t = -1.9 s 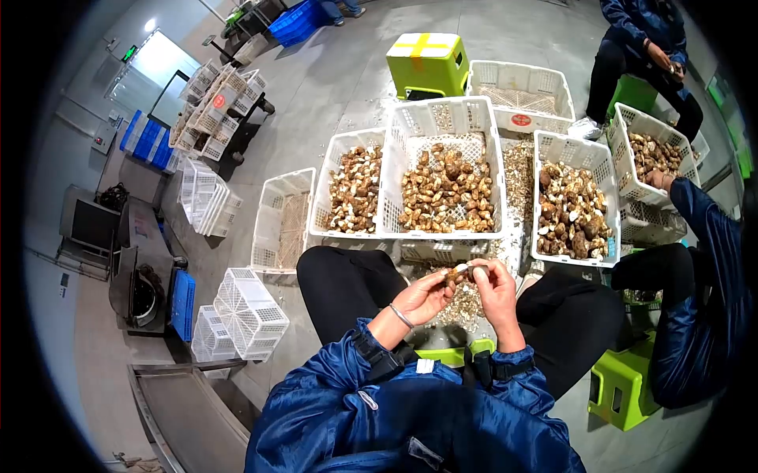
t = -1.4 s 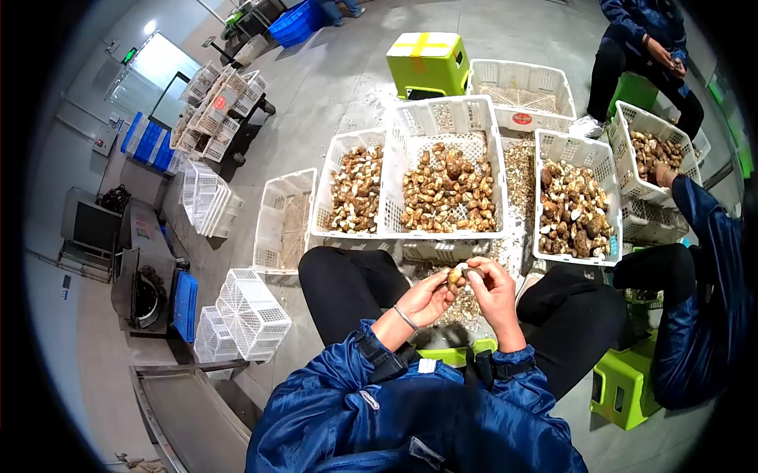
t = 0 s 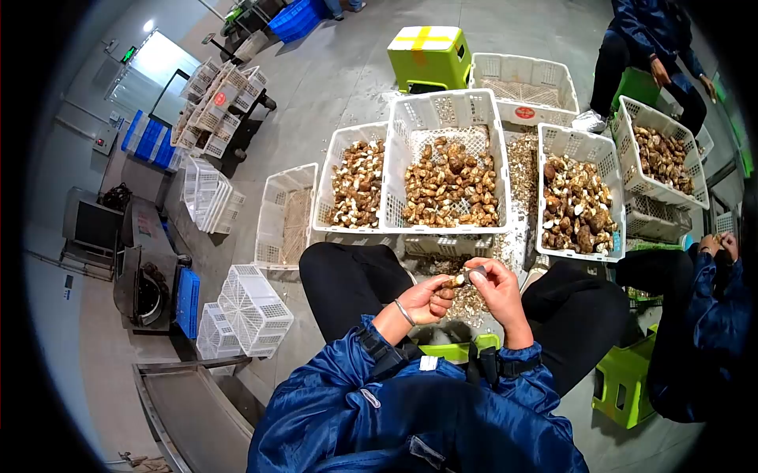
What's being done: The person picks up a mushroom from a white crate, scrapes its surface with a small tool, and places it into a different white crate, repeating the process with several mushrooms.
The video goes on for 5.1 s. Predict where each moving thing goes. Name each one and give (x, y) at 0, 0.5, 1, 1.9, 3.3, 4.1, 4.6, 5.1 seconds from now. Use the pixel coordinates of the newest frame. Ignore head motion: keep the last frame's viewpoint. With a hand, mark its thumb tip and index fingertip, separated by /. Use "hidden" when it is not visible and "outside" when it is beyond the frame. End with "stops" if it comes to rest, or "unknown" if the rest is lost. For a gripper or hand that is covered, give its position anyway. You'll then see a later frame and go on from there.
small metal scraping tool: (473, 273) (472, 277) (485, 265) (482, 266) (484, 248) (481, 257) (485, 266) (482, 269)
left hand: (449, 274)/(450, 284) (447, 277)/(452, 286) (446, 270)/(456, 268) (452, 281)/(452, 271) (420, 204)/(417, 202) (462, 262)/(462, 249) (463, 276)/(460, 261) (457, 275)/(454, 258)
right hand: (473, 275)/(476, 278) (472, 277)/(472, 279) (483, 267)/(482, 271) (481, 267)/(480, 271) (479, 249)/(480, 253) (481, 259)/(483, 261) (483, 268)/(485, 273) (480, 270)/(478, 273)

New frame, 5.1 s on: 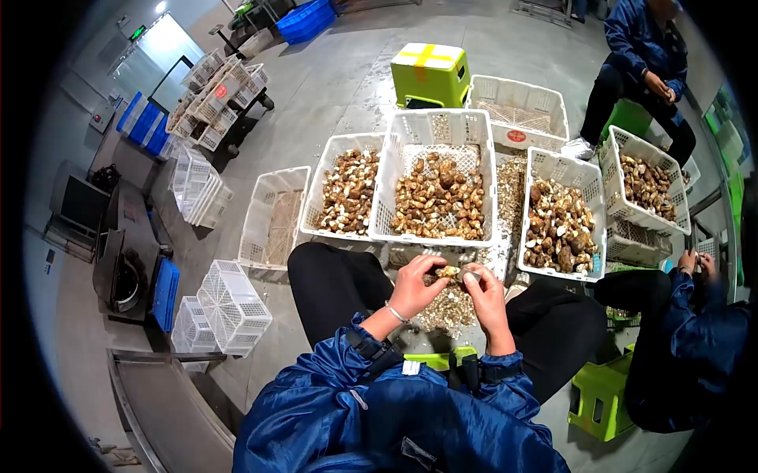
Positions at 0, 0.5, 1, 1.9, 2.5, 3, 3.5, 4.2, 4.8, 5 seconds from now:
small metal scraping tool: (469, 274) (462, 280) (468, 278) (467, 279) (462, 280) (478, 269) (473, 261) (468, 251) (473, 264) (480, 269)
brown and white mushroom: (448, 272) (443, 277) (449, 275) (449, 278) (445, 281) (370, 220) hidden hidden hidden hidden
brown and white mushroom: hidden hidden hidden hidden hidden hidden hidden (446, 219) (450, 263) (446, 268)
left hand: (445, 279)/(443, 263) (445, 283)/(444, 270) (446, 279)/(445, 270) (441, 269)/(448, 279) (438, 273)/(444, 282) (360, 214)/(371, 211) (440, 210)/(437, 206) (448, 220)/(445, 217) (449, 268)/(448, 255) (447, 278)/(445, 261)
right hand: (467, 276)/(465, 278) (463, 281)/(463, 283) (465, 281)/(465, 283) (464, 282)/(465, 283) (463, 283)/(466, 283) (476, 271)/(481, 277) (471, 267)/(482, 270) (467, 253)/(469, 253) (474, 265)/(474, 267) (478, 270)/(478, 271)

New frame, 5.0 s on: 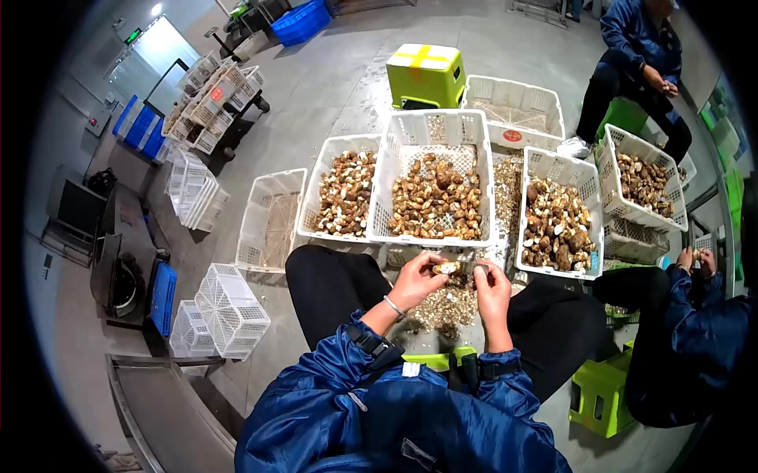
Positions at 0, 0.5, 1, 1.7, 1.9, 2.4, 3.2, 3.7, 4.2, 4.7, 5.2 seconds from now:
small metal scraping tool: (478, 268) (476, 275) (465, 277) (465, 278) (464, 277) (459, 281) (468, 277) (472, 277) (469, 280) stops
brown and white mushroom: (445, 268) (445, 274) (449, 273) (443, 274) (445, 272) (446, 276) (453, 277) (456, 276) (455, 281) (454, 276) (451, 275)
left hand: (446, 278)/(444, 261) (442, 274)/(444, 262) (449, 280)/(449, 262) (434, 265)/(440, 254) (437, 270)/(446, 261) (445, 276)/(449, 264) (445, 271)/(455, 266) (448, 271)/(457, 265) (453, 282)/(453, 258) (449, 272)/(455, 263) (442, 267)/(452, 264)
right hand: (477, 270)/(477, 271) (475, 277)/(475, 273) (466, 280)/(466, 278) (463, 279)/(463, 281) (463, 280)/(465, 285) (459, 282)/(461, 289) (469, 280)/(463, 275) (473, 278)/(469, 284) (474, 278)/(466, 280) (467, 280)/(464, 283) (464, 281)/(463, 285)

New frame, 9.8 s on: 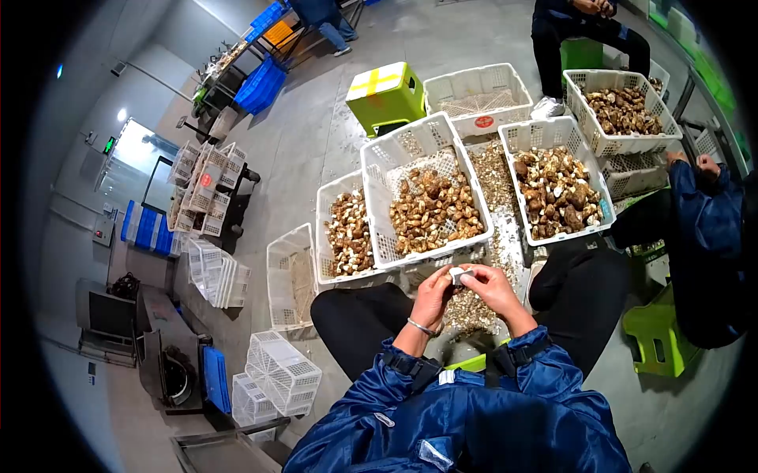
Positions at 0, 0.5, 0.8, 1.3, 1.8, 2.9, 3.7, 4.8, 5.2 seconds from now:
small metal scraping tool: (462, 277) (468, 272) (469, 272) (465, 274) (466, 277) (471, 265) (456, 259) (467, 262) (471, 261)
brown and white mushroom: (455, 274) (455, 276) (451, 276) (452, 277) (453, 279) (369, 254) hidden hidden hidden
left hand: (447, 273)/(452, 264) (445, 276)/(452, 264) (442, 272)/(451, 261) (438, 272)/(451, 268) (445, 274)/(452, 269) (351, 252)/(378, 242) (419, 239)/(414, 236) (450, 270)/(445, 260) (449, 268)/(447, 260)
right hand: (465, 275)/(466, 280) (470, 273)/(470, 278) (469, 271)/(472, 279) (467, 275)/(463, 271) (467, 276)/(464, 277) (471, 268)/(473, 273) (455, 260)/(456, 261) (468, 262)/(468, 263) (468, 262)/(468, 262)

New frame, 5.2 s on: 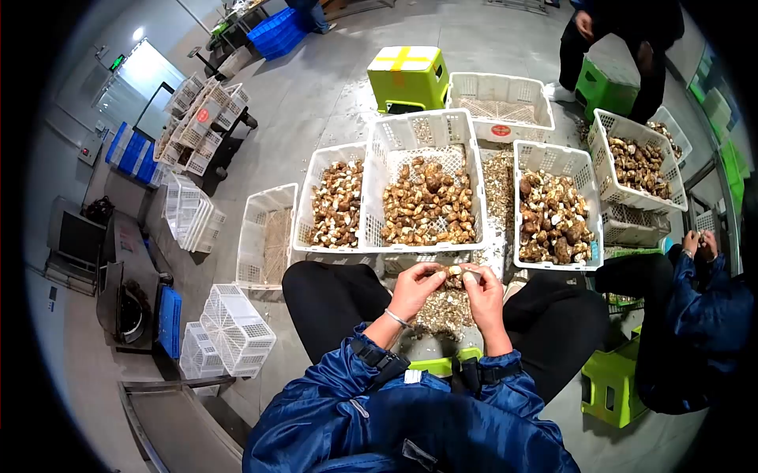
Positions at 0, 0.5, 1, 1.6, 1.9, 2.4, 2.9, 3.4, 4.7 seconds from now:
small metal scraping tool: (468, 274) (462, 275) (458, 278) (463, 276) (458, 277) (465, 267) (459, 261) (459, 266) (458, 277)
brown and white mushroom: hidden hidden hidden hidden hidden hidden hidden (440, 257) (437, 279)
left hand: (443, 275)/(442, 267) (441, 275)/(440, 263) (442, 277)/(441, 269) (430, 267)/(443, 270) (428, 266)/(437, 275) (393, 209)/(392, 205) (406, 228)/(411, 224) (435, 261)/(437, 248) (427, 292)/(431, 281)
right hand: (465, 276)/(464, 275) (461, 277)/(461, 275) (457, 278)/(458, 272) (460, 276)/(460, 274) (458, 278)/(462, 280) (463, 265)/(463, 266) (456, 262)/(457, 265) (458, 267)/(458, 263) (453, 279)/(450, 275)

